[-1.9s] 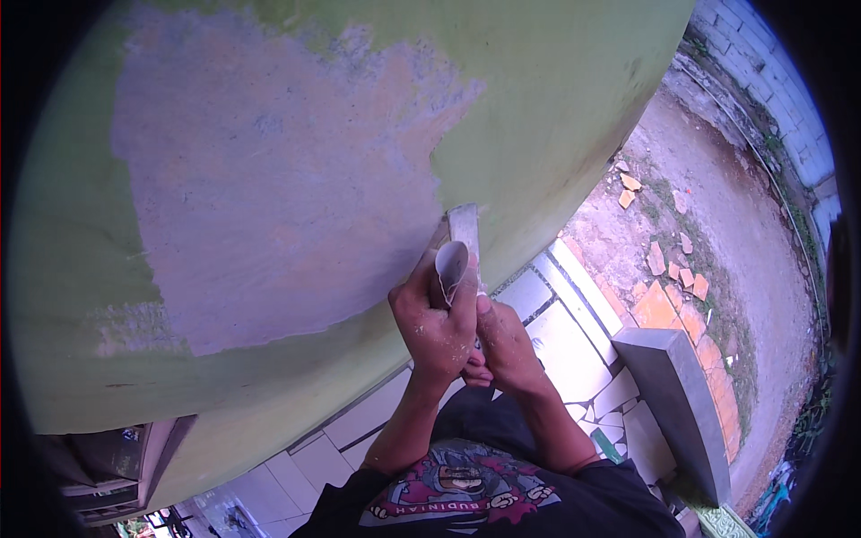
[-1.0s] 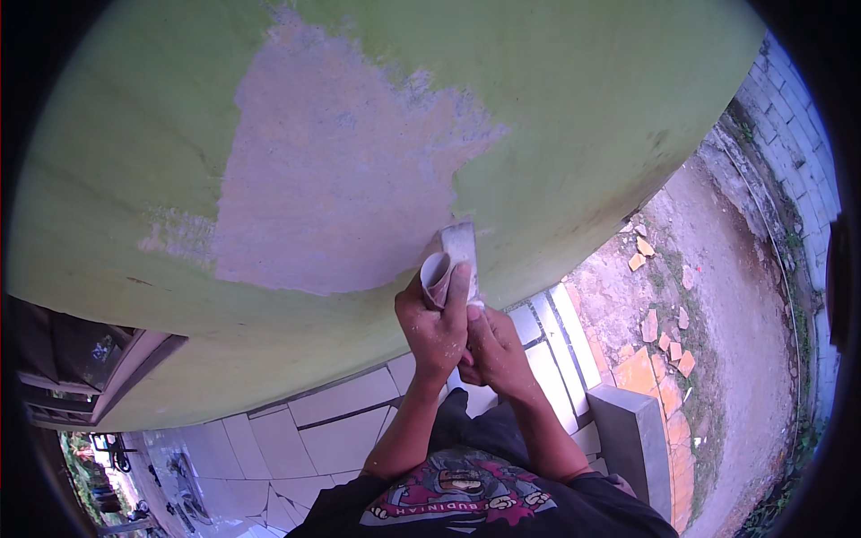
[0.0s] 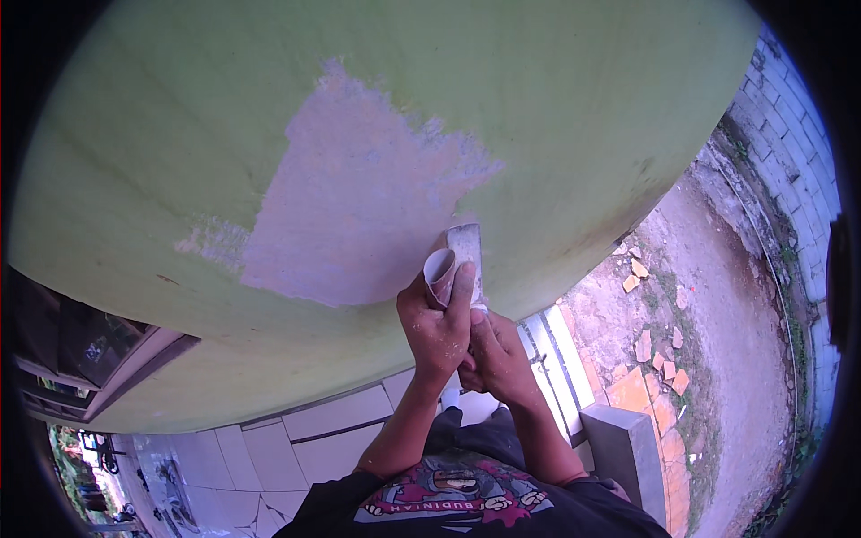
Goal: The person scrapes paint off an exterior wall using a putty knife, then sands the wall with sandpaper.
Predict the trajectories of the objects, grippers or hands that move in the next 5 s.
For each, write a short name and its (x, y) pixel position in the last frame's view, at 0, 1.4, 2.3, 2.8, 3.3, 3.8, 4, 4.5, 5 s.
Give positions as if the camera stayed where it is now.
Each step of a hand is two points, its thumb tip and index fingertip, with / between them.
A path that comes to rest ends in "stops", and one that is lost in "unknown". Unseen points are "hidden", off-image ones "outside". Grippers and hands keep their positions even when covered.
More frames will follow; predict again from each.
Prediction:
metal putty knife: (475, 292) (467, 305) (498, 279) (505, 268) (494, 278) (485, 296) (470, 303) (476, 305) (512, 278)
rolled sheet of sandpaper: (439, 276) (442, 278) (466, 242) (474, 221) (459, 239) (454, 260) (445, 272) (453, 267) (495, 233)
left hand: (467, 264)/(462, 267) (461, 280)/(455, 273) (493, 248)/(487, 249) (498, 235)/(488, 238) (491, 225)/(482, 233) (479, 265)/(471, 264) (474, 262)/(466, 264) (479, 262)/(470, 270) (513, 230)/(500, 245)
right hand: (476, 310)/(463, 341) (467, 319)/(438, 349) (489, 299)/(467, 328) (505, 278)/(480, 318) (496, 285)/(474, 325) (485, 309)/(455, 339) (467, 316)/(444, 344) (476, 316)/(442, 345) (511, 284)/(474, 313)

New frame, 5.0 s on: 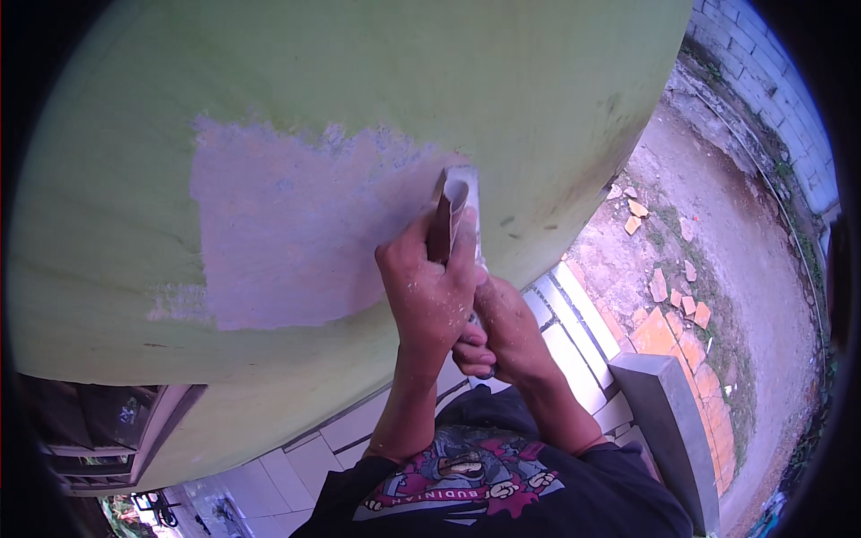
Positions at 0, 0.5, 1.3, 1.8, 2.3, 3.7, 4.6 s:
metal putty knife: (479, 260) (500, 219) (436, 324) (431, 309) (440, 301) (468, 262) (481, 249)
rolled sheet of sandpaper: (449, 218) (466, 174) (409, 317) (414, 293) (423, 280) (438, 230) (447, 208)
left hand: (466, 210)/(458, 229) (483, 172)/(469, 200) (432, 318)/(426, 320) (423, 295)/(420, 297) (432, 286)/(424, 285) (452, 242)/(445, 245) (474, 203)/(458, 211)
right hand: (479, 266)/(450, 304) (500, 234)/(466, 279) (444, 338)/(428, 367) (433, 326)/(407, 356) (445, 314)/(425, 349) (474, 276)/(451, 322) (487, 260)/(465, 309)

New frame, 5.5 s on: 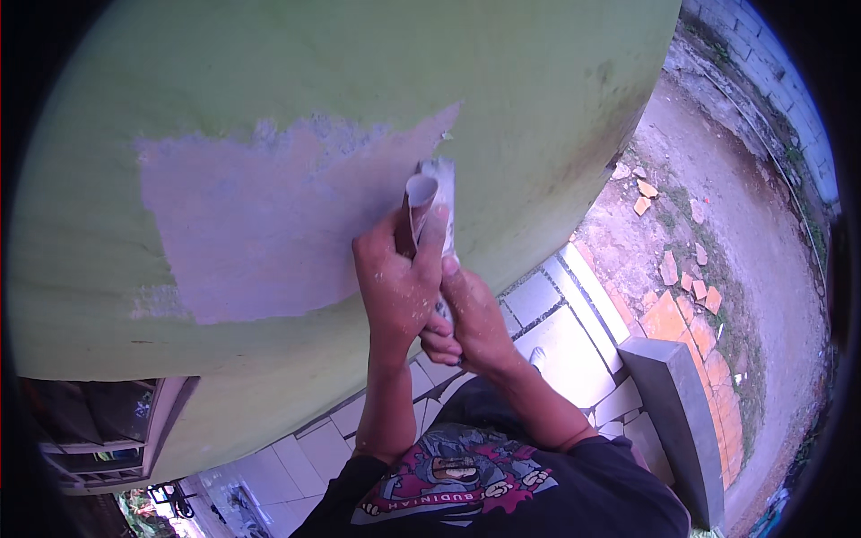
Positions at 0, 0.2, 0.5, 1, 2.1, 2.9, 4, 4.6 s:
metal putty knife: (449, 249) (442, 275) (441, 263) (465, 240) (440, 306) (426, 309) (443, 282) (460, 274)
rolled sheet of sandpaper: (418, 207) (415, 243) (418, 222) (439, 195) (415, 304) (414, 280) (427, 251) (439, 245)
left hand: (434, 214)/(425, 227) (435, 230)/(429, 239) (436, 216)/(424, 222) (457, 182)/(447, 184) (433, 287)/(428, 303) (422, 286)/(414, 291) (436, 250)/(428, 253) (459, 243)/(445, 250)
right hand: (451, 256)/(419, 291) (449, 272)/(426, 317) (454, 257)/(432, 304) (471, 242)/(454, 292) (443, 322)/(438, 352) (428, 317)/(393, 340) (448, 286)/(425, 324) (468, 279)/(442, 318)

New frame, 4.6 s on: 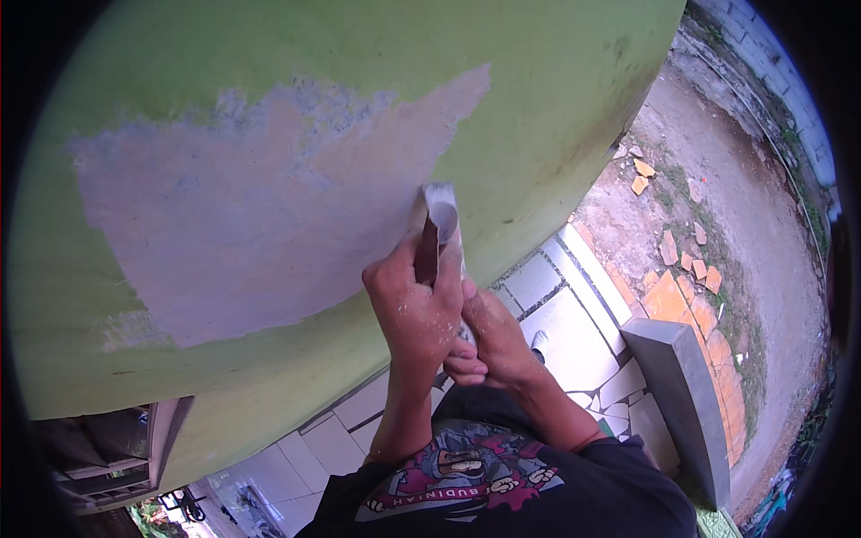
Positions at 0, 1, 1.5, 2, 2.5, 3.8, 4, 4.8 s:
metal putty knife: (461, 269) (441, 271) (448, 272) (465, 243) (468, 240) (485, 221) (499, 188) (505, 280)
rolled sheet of sandpaper: (436, 238) (407, 240) (408, 243) (430, 207) (428, 199) (445, 172) (460, 133) (454, 269)
left hand: (458, 234)/(443, 242) (432, 233)/(421, 244) (437, 233)/(426, 248) (460, 211)/(445, 217) (456, 196)/(444, 214) (466, 180)/(453, 201) (480, 146)/(455, 164) (484, 262)/(485, 268)
right hand: (470, 274)/(444, 319) (445, 281)/(430, 334) (455, 284)/(435, 334) (473, 260)/(433, 302) (475, 253)/(459, 310) (489, 236)/(458, 295) (509, 194)/(487, 262) (528, 289)/(504, 312)

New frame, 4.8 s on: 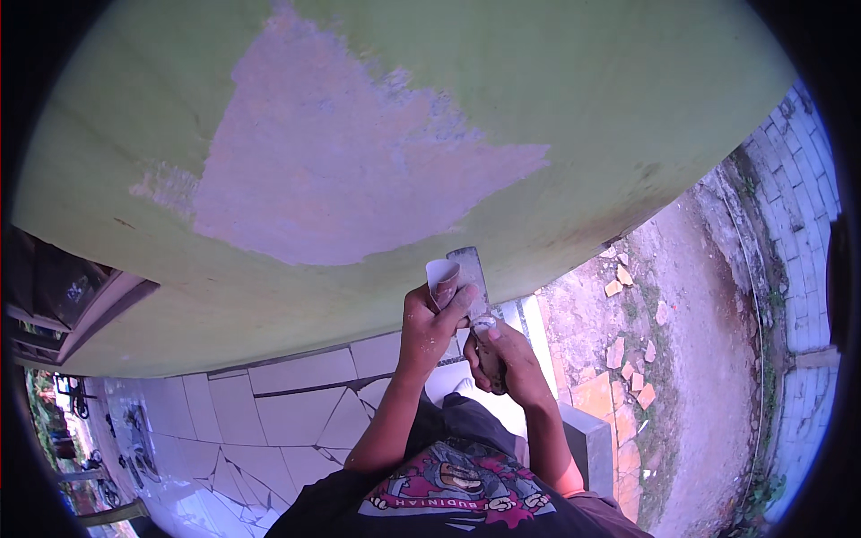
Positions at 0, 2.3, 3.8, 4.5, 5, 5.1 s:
metal putty knife: (479, 309) (431, 281) (401, 278) (375, 282) (369, 282) (390, 280)
rolled sheet of sandpaper: (441, 282) (426, 298) (400, 297) (372, 303) (367, 301) (394, 298)
left hand: (469, 287)/(466, 293) (435, 289)/(397, 271) (413, 296)/(370, 270) (387, 295)/(349, 271) (385, 298)/(344, 272) (409, 298)/(359, 267)
right hand: (496, 324)/(466, 335) (448, 303)/(429, 283) (425, 301)/(408, 281) (398, 304)/(380, 287) (394, 305)/(374, 290) (410, 303)/(394, 282)

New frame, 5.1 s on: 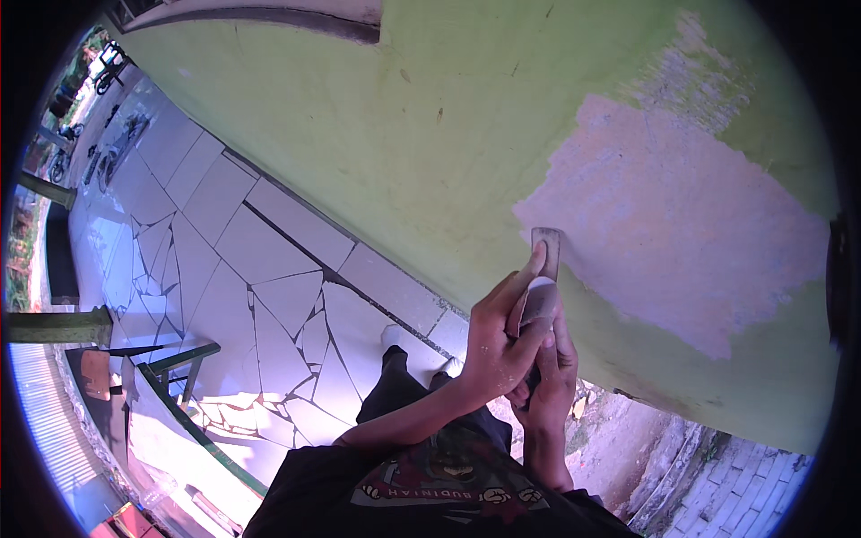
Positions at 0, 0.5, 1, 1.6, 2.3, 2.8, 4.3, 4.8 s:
metal putty knife: (545, 289) (525, 252) (539, 291) (537, 297) (517, 261) (529, 287) (507, 281) (502, 278)
rolled sheet of sandpaper: (534, 305) (510, 271) (528, 310) (525, 311) (503, 275) (514, 304) (474, 239) (468, 230)
left hand: (544, 318)/(535, 251) (517, 290)/(506, 223) (535, 319)/(527, 259) (535, 314)/(524, 253) (517, 292)/(503, 230) (523, 309)/(520, 245) (509, 242)/(507, 250) (506, 243)/(506, 252)
right hand: (546, 326)/(537, 288) (527, 302)/(514, 264) (541, 328)/(535, 299) (534, 327)/(529, 298) (524, 303)/(513, 268) (526, 322)/(523, 287) (522, 310)/(506, 266) (512, 313)/(500, 268)

